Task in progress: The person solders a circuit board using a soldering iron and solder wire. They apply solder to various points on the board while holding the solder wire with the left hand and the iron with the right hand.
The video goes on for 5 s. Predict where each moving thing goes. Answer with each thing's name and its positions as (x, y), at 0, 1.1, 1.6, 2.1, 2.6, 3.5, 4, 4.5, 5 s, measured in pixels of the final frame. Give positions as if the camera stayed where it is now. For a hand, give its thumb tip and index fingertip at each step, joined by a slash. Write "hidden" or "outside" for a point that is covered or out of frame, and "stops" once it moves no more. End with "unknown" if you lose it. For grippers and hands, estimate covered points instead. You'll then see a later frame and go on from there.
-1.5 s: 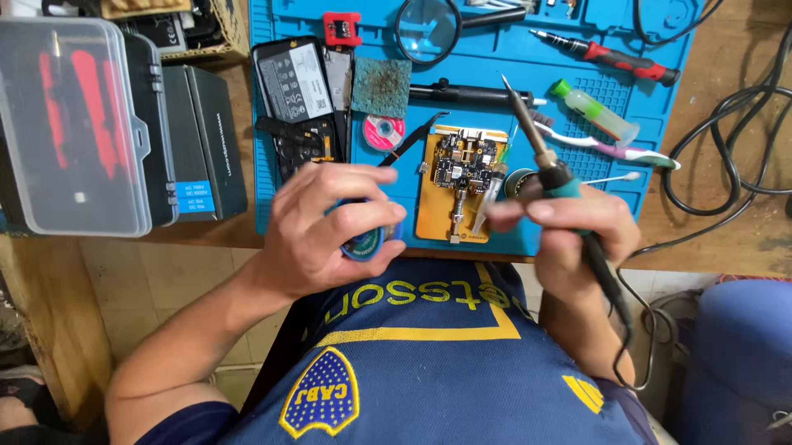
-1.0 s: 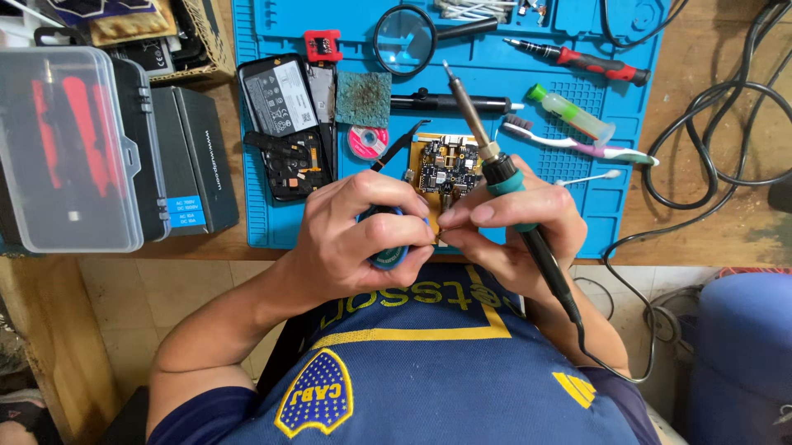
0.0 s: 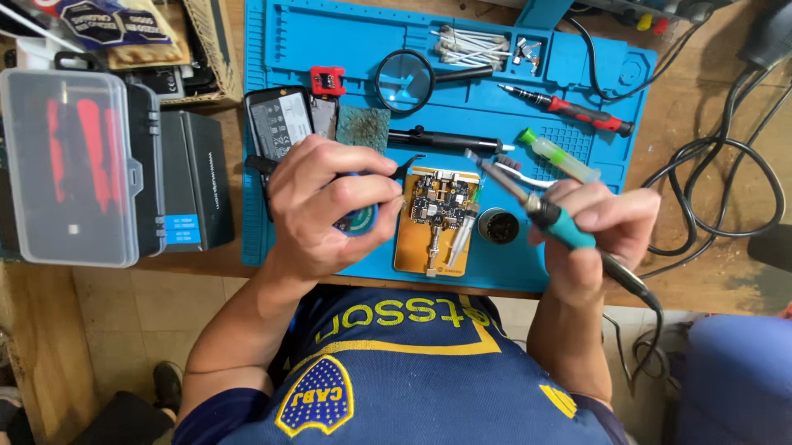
soldering iron with teal grip: (561, 225) (558, 242) (555, 241) (554, 242) (555, 245) (565, 242) (571, 223) (522, 224) (514, 222)
blue solder wire spool: (356, 213) (366, 212) (368, 215) (370, 217) (374, 218) (357, 227) (356, 252) (350, 230) hidden
left hand: (398, 180)/(398, 187) (409, 184)/(409, 195) (411, 186)/(411, 196) (414, 190)/(416, 194) (417, 190)/(417, 197) (403, 187)/(401, 196) (379, 230)/(376, 240) (370, 219)/(376, 229) (366, 224)/(376, 230)
right hand: (581, 250)/(594, 224) (579, 253)/(584, 234) (574, 254)/(581, 233) (573, 255)/(580, 237) (574, 258)/(580, 238) (598, 250)/(592, 228) (576, 241)/(583, 219) (524, 231)/(537, 222) (512, 226)/(528, 218)

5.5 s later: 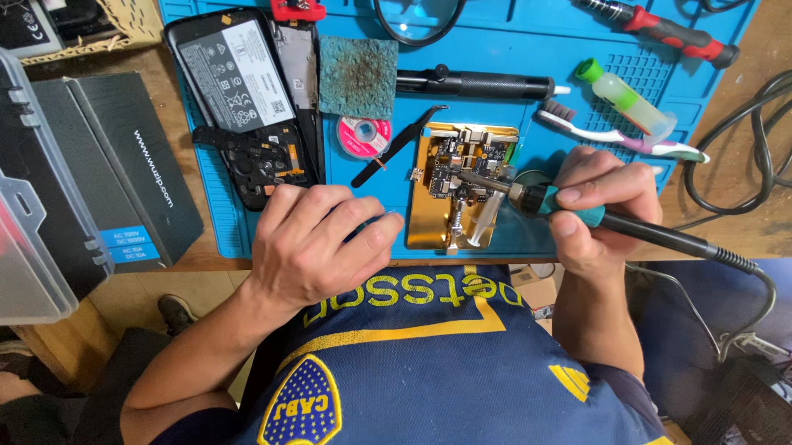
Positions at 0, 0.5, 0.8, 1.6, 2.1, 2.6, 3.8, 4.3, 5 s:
soldering iron with teal grip: (559, 204) (562, 206) (559, 206) (548, 207) (548, 208) (551, 208) (584, 239) stops
blue solder wire spool: hidden hidden hidden hidden (355, 231) (347, 232) (406, 242) stops
left hand: (381, 215)/(389, 221) (380, 212)/(389, 221) (383, 213)/(390, 220) (383, 213)/(390, 219) (381, 212)/(390, 220) (383, 234)/(385, 217) (426, 248)/(398, 237) stops
right hand: (560, 212)/(576, 199) (560, 217)/(576, 200) (558, 218)/(572, 200) (545, 218)/(560, 202) (544, 220)/(560, 201) (547, 217)/(563, 201) (591, 250)/(606, 227) (591, 248)/(606, 225) (584, 249)/(601, 225)

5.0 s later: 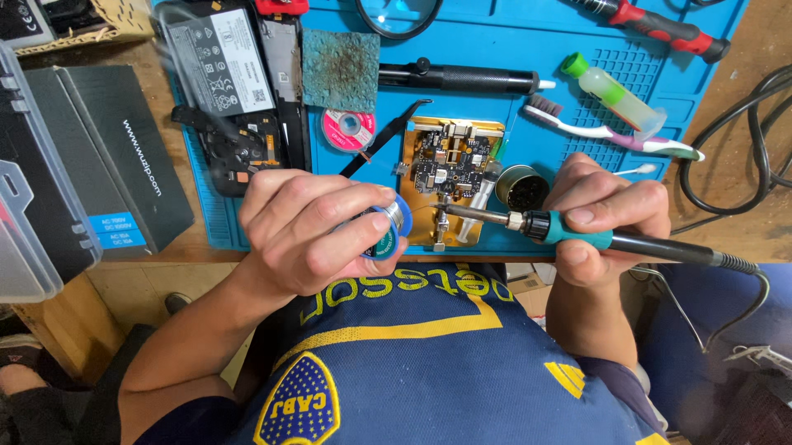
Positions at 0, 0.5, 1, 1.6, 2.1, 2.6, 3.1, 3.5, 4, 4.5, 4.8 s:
soldering iron with teal grip: (563, 229) (562, 230) (569, 215) (531, 211) (528, 211) (527, 212) (531, 211) (530, 210) (527, 210) (530, 210) (544, 205)
blue solder wire spool: (386, 230) (387, 229) (335, 248) (337, 237) (331, 229) (330, 227) (331, 227) (330, 226) (331, 225) stops
left hand: (407, 235)/(377, 221) (409, 232)/(380, 220) (352, 242)/(343, 224) (346, 216)/(352, 216) (349, 216)/(354, 213) (353, 217)/(355, 214) (351, 216)/(356, 212) (352, 218)/(356, 211) (353, 217)/(357, 212) (352, 213)/(358, 212) (362, 230)/(341, 222)
right hand: (566, 240)/(584, 216) (566, 241)/(584, 216) (576, 229)/(598, 212) (527, 222)/(548, 206) (521, 223)/(540, 206) (524, 224)/(545, 209) (530, 221)/(552, 206) (528, 221)/(550, 208) (524, 220)/(548, 208) (526, 220)/(550, 207) (549, 221)/(576, 205)

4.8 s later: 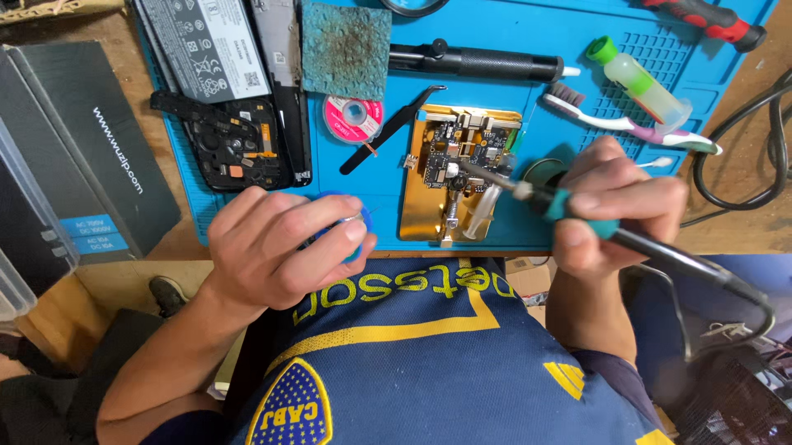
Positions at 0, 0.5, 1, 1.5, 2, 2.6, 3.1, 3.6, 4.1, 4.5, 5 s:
soldering iron with teal grip: (567, 206) (589, 237) (586, 237) (582, 236) (563, 215) (557, 213) (554, 211) (555, 211) (564, 208) (582, 227) (578, 230)
blue solder wire spool: (344, 230) (405, 248) (407, 245) (408, 243) (363, 243) (360, 248) (359, 246) (359, 245) (361, 237) (406, 240) (412, 241)
left hand: (370, 232)/(350, 227) (429, 238)/(399, 239) (427, 230)/(400, 235) (429, 230)/(400, 235) (370, 219)/(372, 221) (372, 215)/(376, 215) (370, 213)/(377, 212) (369, 212)/(377, 209) (377, 219)/(369, 210) (420, 224)/(416, 212) (420, 220)/(427, 213)
right hand: (573, 224)/(601, 207) (600, 252)/(621, 228) (593, 253)/(616, 228) (588, 253)/(611, 226) (565, 231)/(588, 215) (556, 228)/(576, 213) (553, 225)/(574, 211) (554, 224)/(575, 210) (567, 224)/(595, 209) (595, 245)/(612, 220) (589, 250)/(604, 224)

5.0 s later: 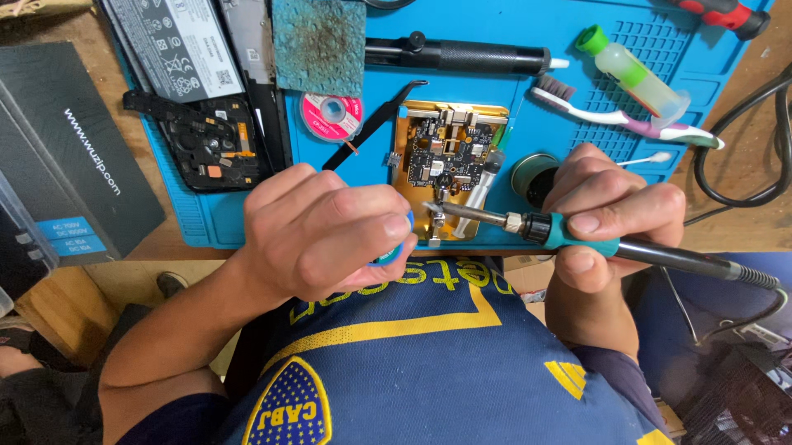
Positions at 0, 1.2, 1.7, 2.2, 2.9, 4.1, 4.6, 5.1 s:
soldering iron with teal grip: (564, 231) (569, 206) (546, 207) (544, 205) (544, 205) (540, 211) (540, 208) (553, 226)
blue solder wire spool: (390, 242) (335, 247) (333, 245) (333, 243) (335, 242) (341, 244) (342, 242) (376, 237)
left hand: (402, 220)/(401, 215) (347, 218)/(354, 215) (349, 216)/(352, 209) (349, 214)/(354, 205) (346, 213)/(352, 206) (359, 204)/(357, 198) (356, 204)/(358, 200) (400, 226)/(375, 217)
right hand: (575, 252)/(592, 225) (573, 224)/(595, 210) (543, 225)/(559, 208) (542, 223)/(560, 205) (543, 223)/(560, 205) (540, 226)/(558, 208) (540, 225)/(559, 208) (561, 243)/(581, 217)

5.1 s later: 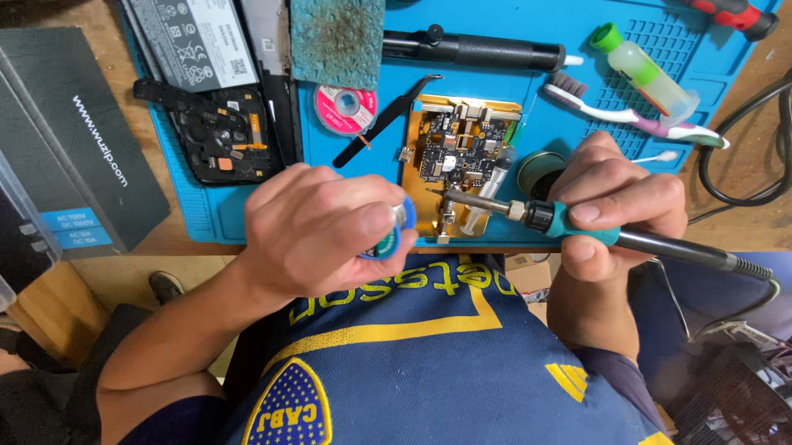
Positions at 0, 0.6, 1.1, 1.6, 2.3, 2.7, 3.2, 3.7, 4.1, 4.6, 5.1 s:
soldering iron with teal grip: (567, 221) (564, 223) (565, 223) (573, 207) (555, 201) (554, 202) (559, 204) (553, 202) (561, 205) (679, 232) (677, 278)
blue solder wire spool: (389, 232) (397, 227) (397, 224) (349, 250) (351, 247) (352, 248) (352, 250) (351, 250) (351, 249) (348, 228) (346, 237)
left hand: (412, 221)/(388, 212) (421, 217)/(404, 193) (424, 215)/(407, 197) (366, 223)/(364, 214) (369, 221)/(373, 207) (368, 222)/(376, 205) (367, 222)/(375, 206) (369, 218)/(376, 205) (369, 218)/(376, 205) (384, 227)/(370, 179) (359, 100)/(374, 115)
right hand: (575, 239)/(595, 213) (574, 241)/(592, 216) (573, 241)/(590, 216) (583, 225)/(600, 205) (560, 218)/(574, 201) (558, 218)/(571, 201) (563, 219)/(580, 201) (557, 218)/(574, 201) (564, 223)/(587, 206) (720, 279)/(706, 223) (687, 299)/(699, 269)

